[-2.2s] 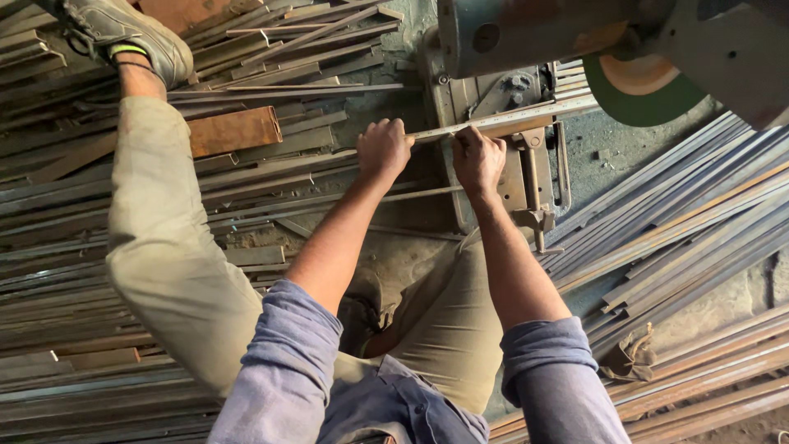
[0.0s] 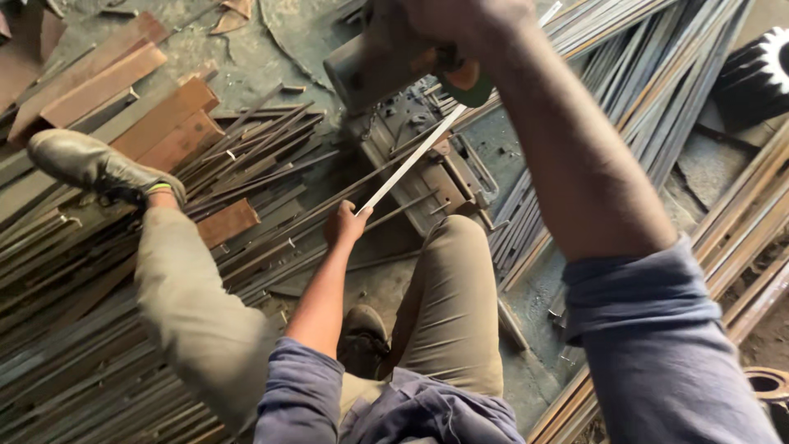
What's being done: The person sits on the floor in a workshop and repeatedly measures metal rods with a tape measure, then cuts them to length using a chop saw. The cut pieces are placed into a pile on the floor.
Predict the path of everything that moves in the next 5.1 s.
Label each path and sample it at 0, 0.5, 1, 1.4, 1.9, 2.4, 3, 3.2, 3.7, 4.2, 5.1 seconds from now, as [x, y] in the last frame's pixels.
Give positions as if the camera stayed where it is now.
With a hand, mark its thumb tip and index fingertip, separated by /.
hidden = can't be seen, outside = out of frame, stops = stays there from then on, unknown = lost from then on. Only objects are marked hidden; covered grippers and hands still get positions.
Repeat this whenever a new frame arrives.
chop saw with hinged cutting head: hidden hidden hidden [428, 81] [440, 83] [438, 87] [442, 90] [440, 96] [446, 109] [441, 112] [433, 107]
small tape measure: [353, 216] [355, 220] [378, 229] [397, 237] stops
long thin metal rod: [345, 191] [345, 191] [345, 191] [345, 191] [333, 198] [341, 190] [344, 180] [345, 179] [353, 174] [349, 177] [319, 206]
left hand: [371, 209]/[352, 208] [375, 211]/[358, 210] [384, 210]/[365, 203] [288, 233]/[277, 234] [340, 206]/[330, 210] [352, 196]/[342, 199] [350, 187]/[341, 192] [350, 182]/[340, 188] [349, 178]/[339, 186] [347, 178]/[339, 184] [307, 206]/[303, 206]

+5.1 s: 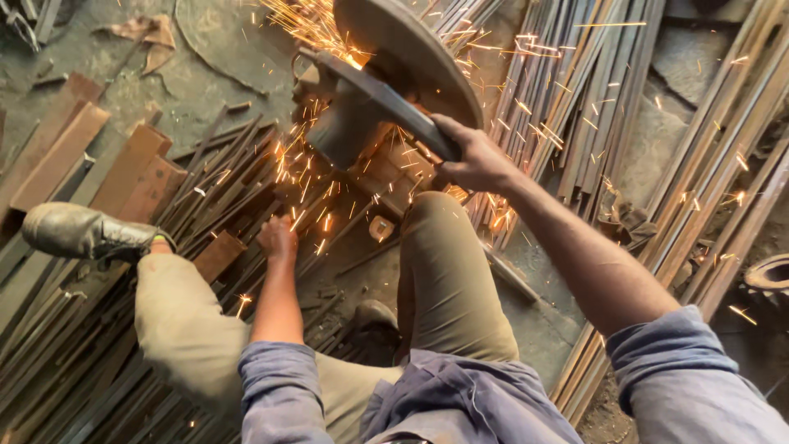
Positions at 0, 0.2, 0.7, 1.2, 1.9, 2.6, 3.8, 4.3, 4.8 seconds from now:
chop saw with hinged cutting head: [385, 89] [395, 84] [400, 91] [377, 22] outside outside outside outside outside
long thin metal rod: [300, 216] [297, 211] [301, 209] [314, 201] [337, 185] stops
thin metal rod piece: hidden hidden hidden hidden [512, 12] [517, 15] outside outside hidden
left hand: [291, 217]/[287, 218] [290, 208]/[284, 215] [294, 214]/[288, 214] [460, 91]/[422, 45] outside outside outside outside outside
right hand: [441, 168]/[435, 113] [444, 171]/[437, 118] [443, 176]/[435, 125] outside/[421, 8] [440, 74]/[446, 89] [443, 75]/[447, 84] [458, 25]/[456, 30] [477, 38]/[471, 42] [531, 139]/[525, 154]

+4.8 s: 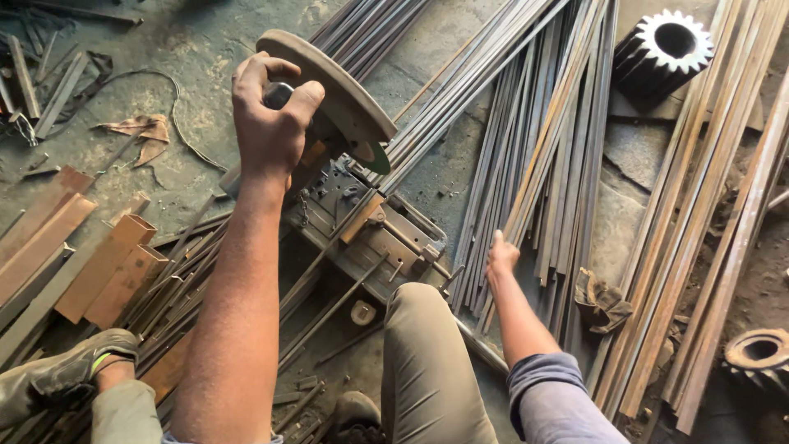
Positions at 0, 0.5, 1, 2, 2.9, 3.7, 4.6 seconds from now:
chop saw with hinged cutting head: [314, 113] [316, 144] [283, 149] stops
small tape measure: [362, 313] [362, 313] [362, 313] [362, 313] [362, 313] hidden [312, 305]
long thin metal rod: [302, 284] [302, 284] [302, 284] [298, 271] [261, 310] stops
left hand: [316, 88]/[298, 77] [322, 98]/[292, 78] [255, 338]/[240, 312] [316, 278]/[308, 264] [372, 322]/[369, 301] [383, 312]/[385, 300] [328, 306]/[317, 279]
right hand: [499, 222]/[494, 237] [498, 252]/[509, 257] [402, 265]/[394, 263] [373, 293]/[361, 282] [385, 256]/[386, 259] [411, 255]/[401, 262] [346, 256]/[345, 265]

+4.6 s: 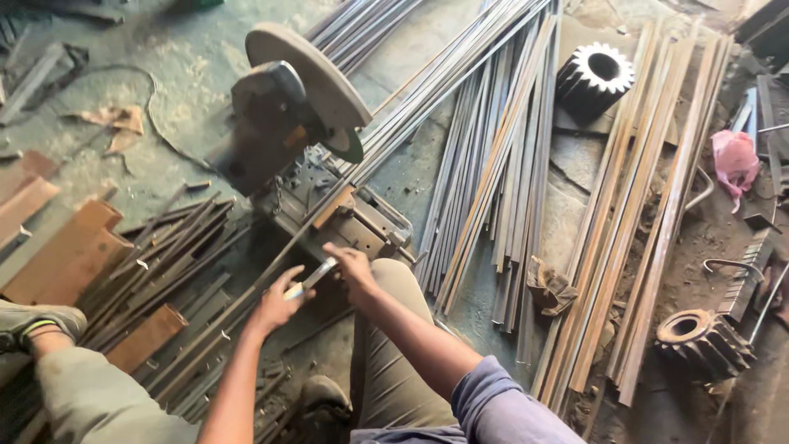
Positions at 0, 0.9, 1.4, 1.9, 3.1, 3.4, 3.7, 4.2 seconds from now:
small tape measure: [295, 292] [280, 289] [177, 362] [286, 325] [315, 309] [291, 295] [270, 292] [263, 294]
left hand: [310, 295]/[299, 269] [294, 283]/[286, 275] [206, 347]/[198, 342] [297, 320]/[292, 323] [324, 301]/[317, 304] [295, 287]/[286, 289] [276, 285]/[268, 288] [272, 287]/[262, 291]
right hand: [331, 244]/[329, 254] [315, 262]/[309, 266] [459, 167]/[454, 172] [357, 237]/[355, 238] [363, 234]/[366, 228] [363, 236]/[368, 225] [373, 254]/[369, 225] [336, 268]/[330, 259]

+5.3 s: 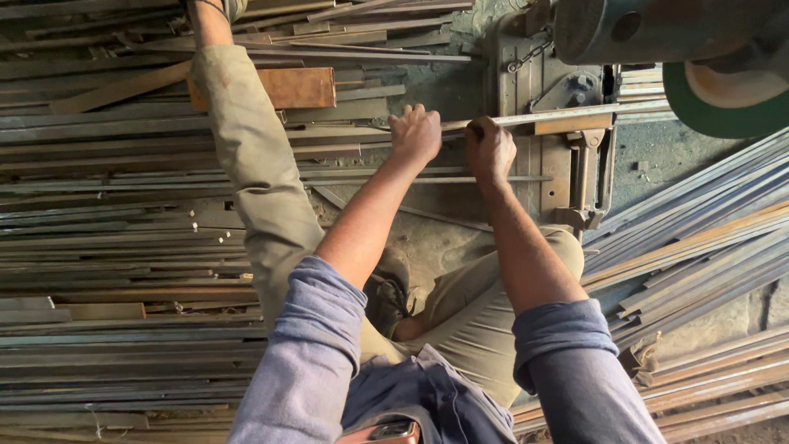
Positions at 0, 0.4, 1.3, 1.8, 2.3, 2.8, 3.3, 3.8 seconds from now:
small tape measure: [429, 128] [430, 126] [446, 154] [452, 170] [430, 188] stops
long thin metal rod: [376, 134] [376, 134] [376, 134] [376, 134] [469, 127] [598, 143] outside outside
left hand: [431, 130]/[431, 127] [435, 126]/[433, 122] [463, 159]/[446, 150] [477, 173]/[451, 143] [456, 136]/[448, 119] [470, 172]/[458, 174] [449, 172]/[443, 165] [601, 183]/[641, 141]
right hand: [467, 129]/[472, 126] [479, 163]/[479, 163] [591, 170]/[592, 164] [582, 170]/[592, 162] [578, 178]/[578, 166] [596, 144]/[579, 128] [595, 161]/[587, 146] [710, 158]/[710, 138]

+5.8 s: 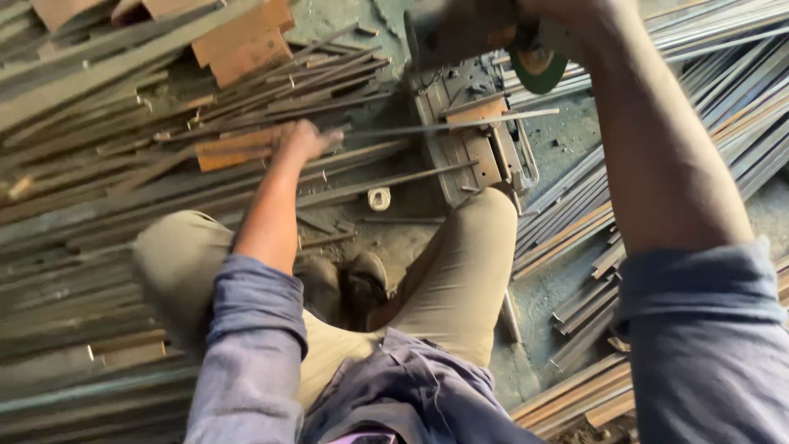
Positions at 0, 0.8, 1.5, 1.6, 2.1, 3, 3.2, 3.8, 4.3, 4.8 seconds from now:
chop saw with hinged cutting head: [493, 27] [496, 52] [508, 71] [510, 74] [507, 71] [503, 70] [504, 71] [501, 72] [489, 5] outside
long thin metal rod: [357, 133] [341, 153] [344, 151] [345, 150] [341, 153] [341, 154] [341, 152] [338, 153] [335, 159] [371, 111]
left hand: [342, 138]/[315, 139] [339, 151]/[318, 154] [340, 149]/[320, 153] [341, 149]/[321, 153] [341, 150]/[321, 156] [341, 152]/[320, 159] [342, 149]/[323, 156] [343, 150]/[323, 154] [341, 158]/[320, 161] [384, 123]/[345, 113]
right hand: [519, 1]/outside [527, 120]/[540, 69] [526, 150]/[538, 106] [526, 149]/[536, 107] [531, 155]/[543, 108] [522, 165]/[539, 118] [520, 161]/[535, 113] [518, 159]/[534, 116] outside [513, 130]/[526, 113]

